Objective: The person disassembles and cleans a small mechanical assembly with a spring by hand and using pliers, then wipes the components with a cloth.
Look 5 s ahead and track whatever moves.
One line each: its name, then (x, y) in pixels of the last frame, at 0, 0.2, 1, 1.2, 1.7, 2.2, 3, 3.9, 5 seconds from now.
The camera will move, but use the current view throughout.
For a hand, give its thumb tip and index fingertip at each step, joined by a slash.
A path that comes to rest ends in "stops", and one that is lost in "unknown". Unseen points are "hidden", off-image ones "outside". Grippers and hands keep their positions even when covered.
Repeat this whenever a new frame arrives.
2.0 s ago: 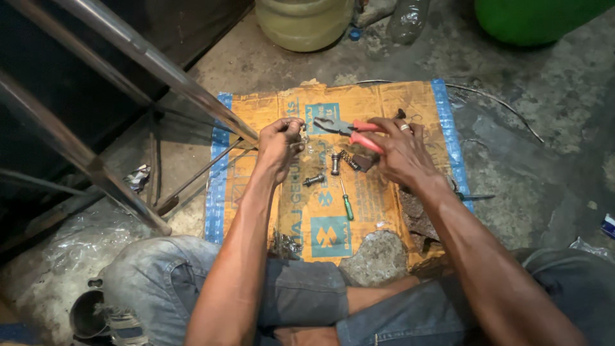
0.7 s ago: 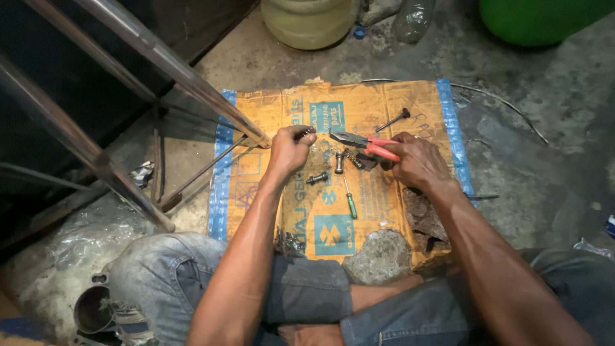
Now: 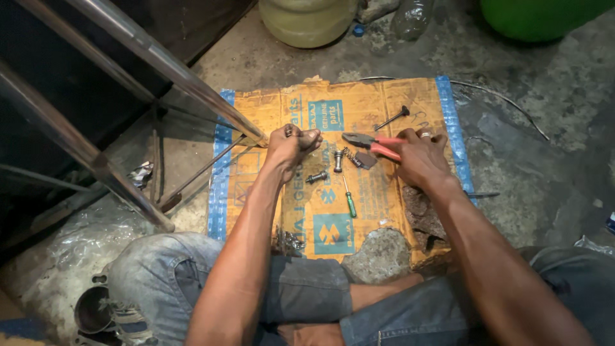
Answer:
red-handled pliers: (375, 144) (373, 148) (411, 151) stops
small coil spring: (289, 131) (297, 131) (312, 140) (351, 148) (346, 143) (345, 142) hidden (346, 143) (340, 151)
small metal piston: (317, 177) (317, 177) (317, 177) (322, 173) (334, 139) (336, 142) hidden (331, 141) (328, 143)
left hand: (312, 132)/(299, 136) (318, 139)/(304, 136) (336, 151)/(315, 149) (321, 177)/(315, 163) (323, 133)/(327, 133) (331, 139)/(330, 140) (355, 161)/(356, 152) (320, 135)/(319, 132) (330, 142)/(328, 132)
right hand: (395, 173)/(380, 147) (384, 171)/(379, 147) (348, 149)/(348, 147) (353, 149)/(353, 146) (348, 144)/(347, 134) (347, 147)/(347, 135) (336, 152)/(337, 141) (346, 150)/(346, 138) (353, 144)/(347, 146)

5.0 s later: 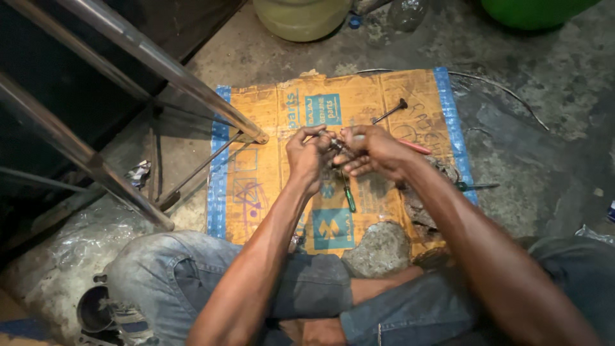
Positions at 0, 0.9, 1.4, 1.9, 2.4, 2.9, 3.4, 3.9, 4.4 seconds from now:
small coil spring: (337, 145) (319, 147) (308, 147) (315, 156) (322, 166) (328, 175) stops
small coil spring: hidden (352, 146) (352, 146) (352, 146) (354, 152) (334, 134) (329, 138) (321, 140) (320, 148)
small metal piston: (325, 137) (305, 140) (303, 139) (307, 140) (316, 150) (326, 161) (326, 161) (326, 161) hidden
small metal piston: (336, 155) (336, 155) (336, 155) (336, 155) (337, 150) (308, 132) (315, 137) stops
left hand: (327, 137)/(325, 127) (296, 131)/(294, 128) (302, 131)/(302, 126) (309, 153)/(307, 143) (337, 160)/(336, 141) (299, 126)/(300, 128) (310, 129)/(312, 130) (307, 127)/(310, 128) (308, 128)/(314, 131)
right hand: (350, 138)/(344, 140) (416, 131)/(410, 127) (436, 149)/(435, 134) (379, 152)/(378, 145) (356, 158)/(361, 149) (344, 143)/(349, 137) (341, 148)/(341, 138) (330, 156)/(333, 145) (325, 162)/(330, 148)

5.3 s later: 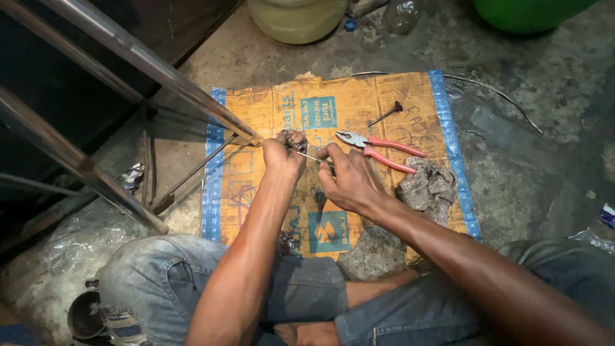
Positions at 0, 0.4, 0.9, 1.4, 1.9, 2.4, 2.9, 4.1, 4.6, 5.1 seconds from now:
small coil spring: (295, 146) (298, 148) (301, 145) (301, 143) (304, 143) (307, 148) (307, 148) (306, 149) (313, 149) (311, 150)
small metal piston: (287, 138) (289, 141) (290, 141) (287, 129) (291, 138) (290, 141) (292, 139) (292, 136) (299, 135) (299, 133)
left hand: (284, 131)/(285, 133) (284, 130)/(284, 134) (286, 129)/(281, 129) (289, 121)/(285, 121) (293, 129)/(295, 131) (294, 133)/(295, 134) (298, 131)/(291, 131) (292, 131)/(292, 132) (308, 129)/(297, 129) (310, 130)/(300, 127)

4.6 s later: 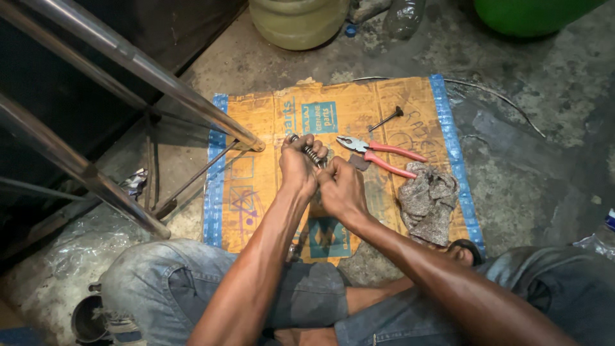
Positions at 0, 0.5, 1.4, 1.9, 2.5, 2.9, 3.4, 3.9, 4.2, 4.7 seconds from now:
small green screwdriver: (322, 168) (319, 170) (314, 173) (317, 166) (321, 170) (326, 165) (318, 169) (349, 194) (366, 207) (366, 207)
left hand: (307, 136)/(296, 135) (309, 136)/(299, 134) (280, 131)/(284, 141) (284, 127)/(287, 135) (289, 130)/(290, 135) (295, 132)/(291, 136) (291, 127)/(293, 135) (295, 151)/(292, 141) (305, 161)/(295, 144) (316, 152)/(304, 147)
right hand: (321, 169)/(326, 177) (320, 170)/(322, 174) (314, 172)/(323, 172) (321, 169)/(327, 169) (321, 171)/(327, 169) (325, 164)/(329, 165) (317, 170)/(325, 174) (352, 166)/(358, 162) (366, 155)/(387, 135) (383, 132)/(377, 114)

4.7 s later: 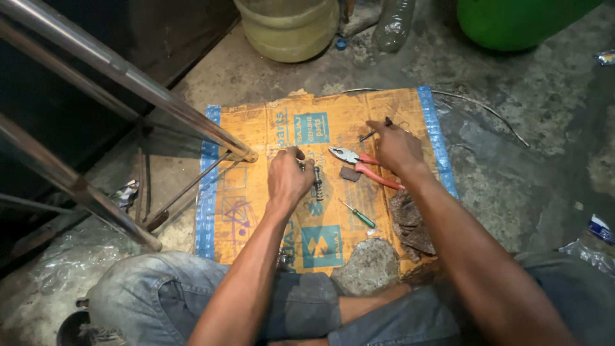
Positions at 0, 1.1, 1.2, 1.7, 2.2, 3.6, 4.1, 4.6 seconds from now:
dirty grey rag: (410, 221) (413, 231) (412, 224) (373, 153) (470, 119) (351, 158) (368, 157) (340, 177)
dark engine valve: (374, 132) (314, 149) (317, 149) (330, 145) (320, 143) hidden (323, 146) (334, 138)
left hand: (311, 162)/(300, 157) (313, 148)/(319, 149) (315, 150)/(321, 150) (326, 150)/(333, 154) (319, 147)/(326, 148) (344, 162)/(350, 164) (326, 152)/(328, 152) (338, 163)/(337, 143)
right hand: (376, 142)/(370, 125) (405, 216)/(401, 199) (397, 199)/(394, 192) (390, 136)/(396, 134) (497, 72)/(505, 57) (349, 134)/(346, 146) (383, 129)/(369, 135) (336, 160)/(330, 146)

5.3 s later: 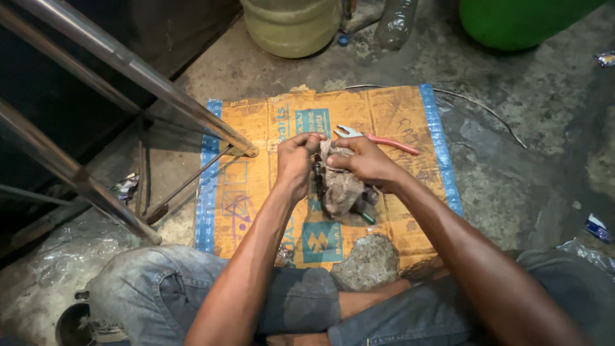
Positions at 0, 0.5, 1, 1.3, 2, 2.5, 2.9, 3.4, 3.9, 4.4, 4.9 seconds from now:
dirty grey rag: (341, 183) (332, 166) (353, 173) (335, 160) (338, 168) (328, 164) (340, 187) (328, 177) (333, 171) (319, 177) (333, 175)
dark engine valve: (324, 137) (316, 140) (331, 147) (316, 138) hidden hidden hidden hidden hidden hidden (314, 161)
left hand: (317, 135)/(325, 137) (299, 126)/(307, 133) (323, 130)/(328, 140) (284, 119)/(292, 127) (308, 135)/(305, 125) (298, 126)/(304, 135) (317, 142)/(310, 137) (300, 120)/(313, 127) (285, 123)/(301, 137) (280, 136)/(280, 136) (289, 144)/(285, 145)
right hand: (329, 160)/(327, 151) (331, 146)/(329, 137) (358, 141)/(348, 144) (347, 135)/(336, 133) (345, 136)/(336, 140) (333, 152)/(322, 141) (334, 151)/(319, 149) (330, 163)/(324, 151) (335, 162)/(328, 150) (321, 164)/(314, 144) (340, 160)/(334, 145)

